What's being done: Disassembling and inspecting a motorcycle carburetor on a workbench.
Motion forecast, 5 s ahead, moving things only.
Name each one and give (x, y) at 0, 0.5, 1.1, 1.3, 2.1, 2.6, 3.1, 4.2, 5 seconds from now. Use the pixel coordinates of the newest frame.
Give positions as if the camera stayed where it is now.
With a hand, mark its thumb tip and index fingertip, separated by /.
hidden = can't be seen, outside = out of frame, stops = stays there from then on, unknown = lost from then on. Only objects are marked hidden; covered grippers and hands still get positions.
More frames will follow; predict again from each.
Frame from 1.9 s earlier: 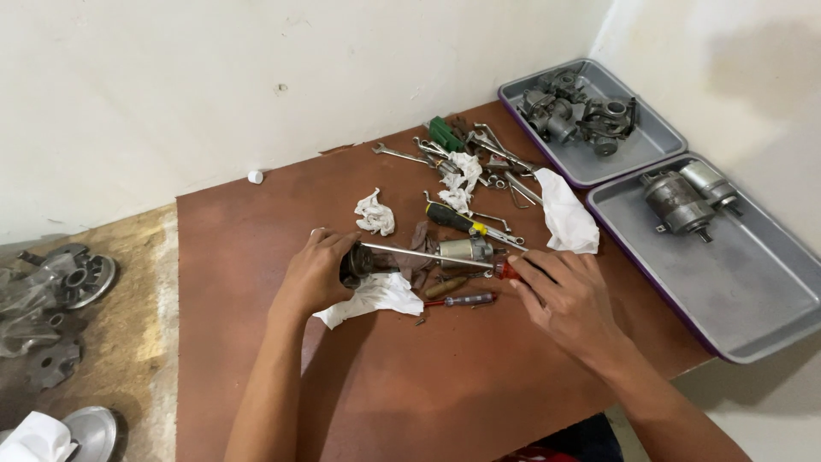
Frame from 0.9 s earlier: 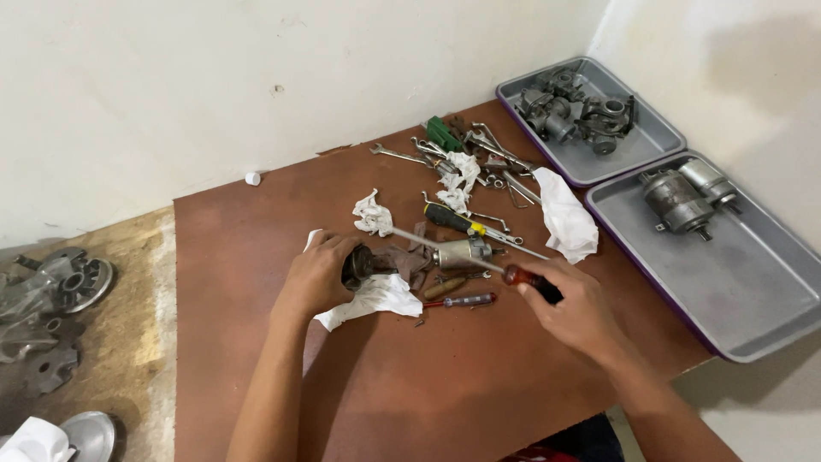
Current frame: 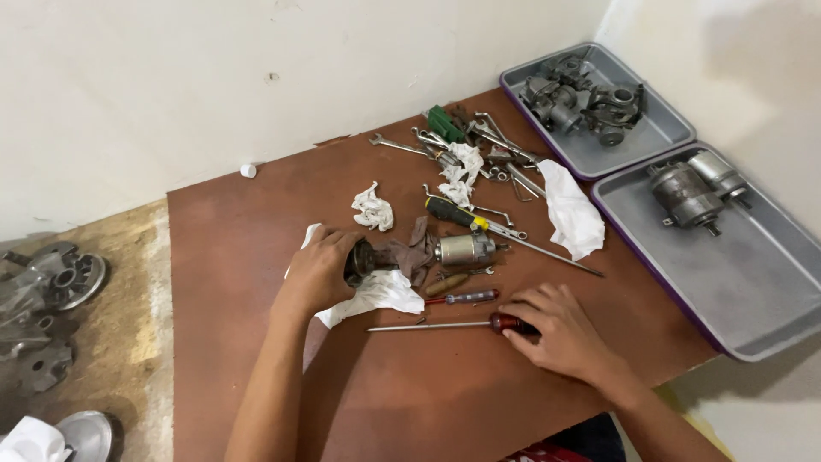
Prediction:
long screwdriver with red and black handle: (485, 323) (461, 307) (461, 307) (461, 307) (461, 307) (461, 307) (496, 304) (504, 248) (504, 230)
right hand: (508, 333)/(502, 312) (388, 245)/(384, 238) (370, 248)/(367, 239) (369, 247)/(367, 239) (368, 242)/(363, 238) (373, 242)/(373, 238) (441, 324)/(438, 318) (438, 247)/(427, 249) (432, 239)/(421, 235)

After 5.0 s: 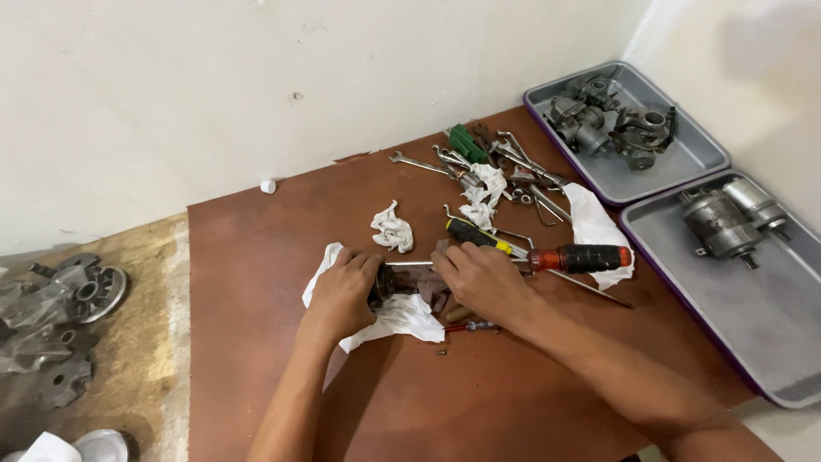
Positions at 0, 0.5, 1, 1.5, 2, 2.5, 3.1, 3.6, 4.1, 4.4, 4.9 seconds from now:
long screwdriver with red and black handle: (531, 261) (530, 259) (528, 255) (526, 254) (524, 255) (523, 247) (519, 244) (522, 254) (522, 253) (520, 254) (518, 247)
right hand: (452, 262)/(441, 258) (440, 259)/(437, 260) (438, 260)/(428, 257) (432, 263)/(425, 259) (428, 264)/(417, 260) (416, 262)/(413, 258) (412, 265)/(410, 261) (418, 267)/(409, 262) (415, 268)/(406, 260) (410, 267)/(404, 263) (407, 263)/(407, 264)

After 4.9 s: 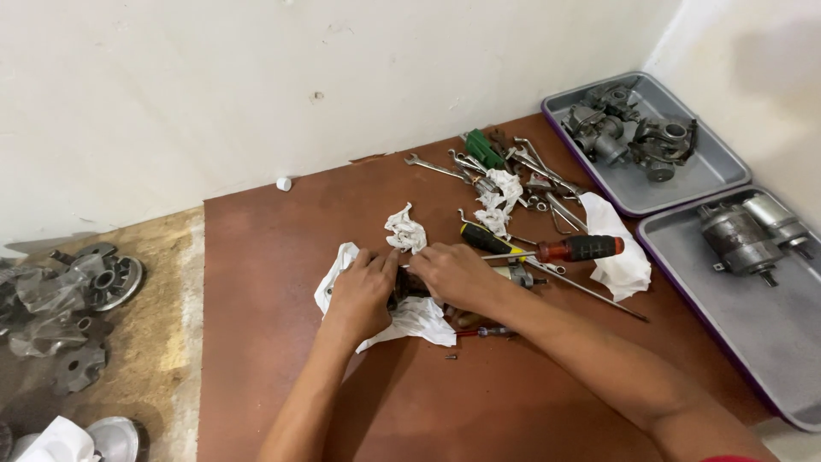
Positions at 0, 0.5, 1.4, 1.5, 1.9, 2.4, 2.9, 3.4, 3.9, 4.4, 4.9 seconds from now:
long screwdriver with red and black handle: (535, 253) (535, 267) (531, 273) (530, 271) (530, 280) (527, 267) (526, 249) (530, 259) (530, 258) (530, 266) (530, 279)

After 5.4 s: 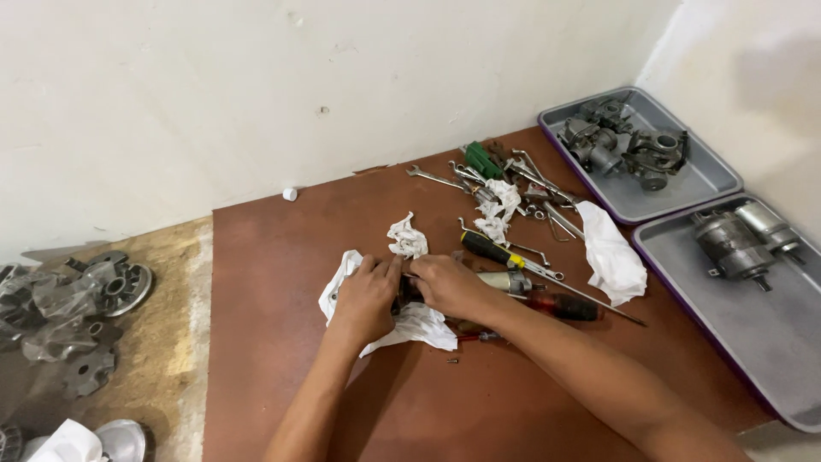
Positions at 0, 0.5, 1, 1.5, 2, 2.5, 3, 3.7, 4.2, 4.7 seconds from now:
long screwdriver with red and black handle: (525, 299) (527, 292) (552, 306) (602, 267) (548, 320) (500, 344) (507, 337) (486, 175) (472, 180) (453, 172)
dark round metal housing: (403, 291) (401, 292) (396, 289) (389, 288) (372, 278) (368, 279) stops
left hand: (376, 308)/(395, 261) (379, 305)/(393, 249) (375, 317)/(386, 242) (375, 317)/(381, 240) (367, 318)/(360, 233) (369, 316)/(358, 234) (369, 318)/(355, 235) (364, 320)/(356, 236) (362, 319)/(355, 236) (364, 319)/(364, 255)
right hand: (420, 280)/(419, 283) (417, 276)/(415, 275) (446, 270)/(441, 265) (577, 245)/(578, 233) (552, 284)/(584, 250) (492, 286)/(471, 288) (485, 261)/(485, 245) (430, 205)/(432, 200) (413, 214)/(417, 209) (390, 219)/(409, 173)

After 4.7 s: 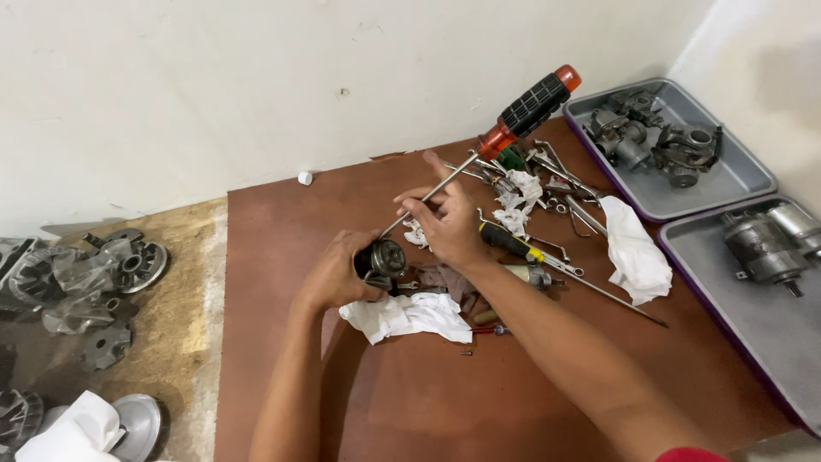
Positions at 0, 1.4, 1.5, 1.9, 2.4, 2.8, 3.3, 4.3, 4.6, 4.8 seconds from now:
long screwdriver with red and black handle: (476, 154) (470, 150) (472, 154) (486, 155) (479, 156) (492, 165) (481, 141) (477, 150) stops
right hand: (408, 201)/(430, 154) (405, 188)/(401, 191) (406, 192)/(400, 191) (436, 182)/(476, 137) (492, 152)/(485, 121) (515, 148)/(510, 115) (486, 120)/(509, 96) (544, 113)/(578, 49) (537, 105)/(562, 47) (525, 105)/(552, 52)

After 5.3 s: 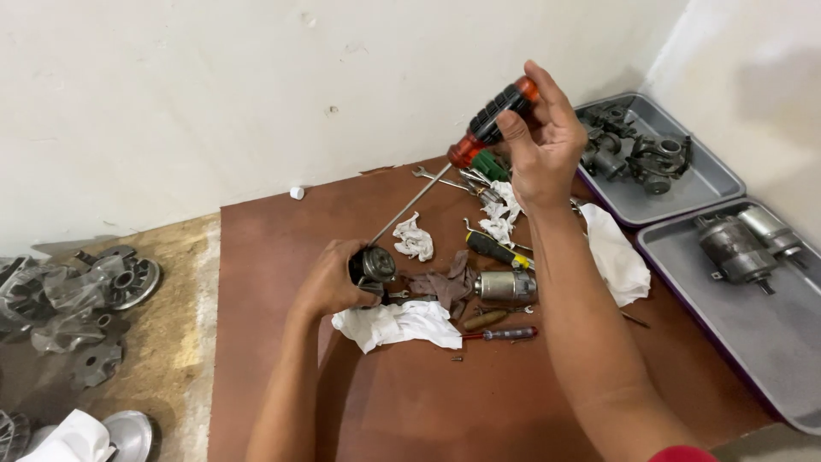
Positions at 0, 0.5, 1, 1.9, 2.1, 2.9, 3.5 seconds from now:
long screwdriver with red and black handle: (452, 163) (449, 165) (448, 163) (462, 168) (511, 176) (498, 208) (496, 206)
right hand: (497, 116)/(525, 65) (496, 120)/(523, 71) (499, 120)/(522, 67) (510, 122)/(545, 76) (575, 127)/(624, 88) (573, 161)/(596, 134) (567, 159)/(596, 134)

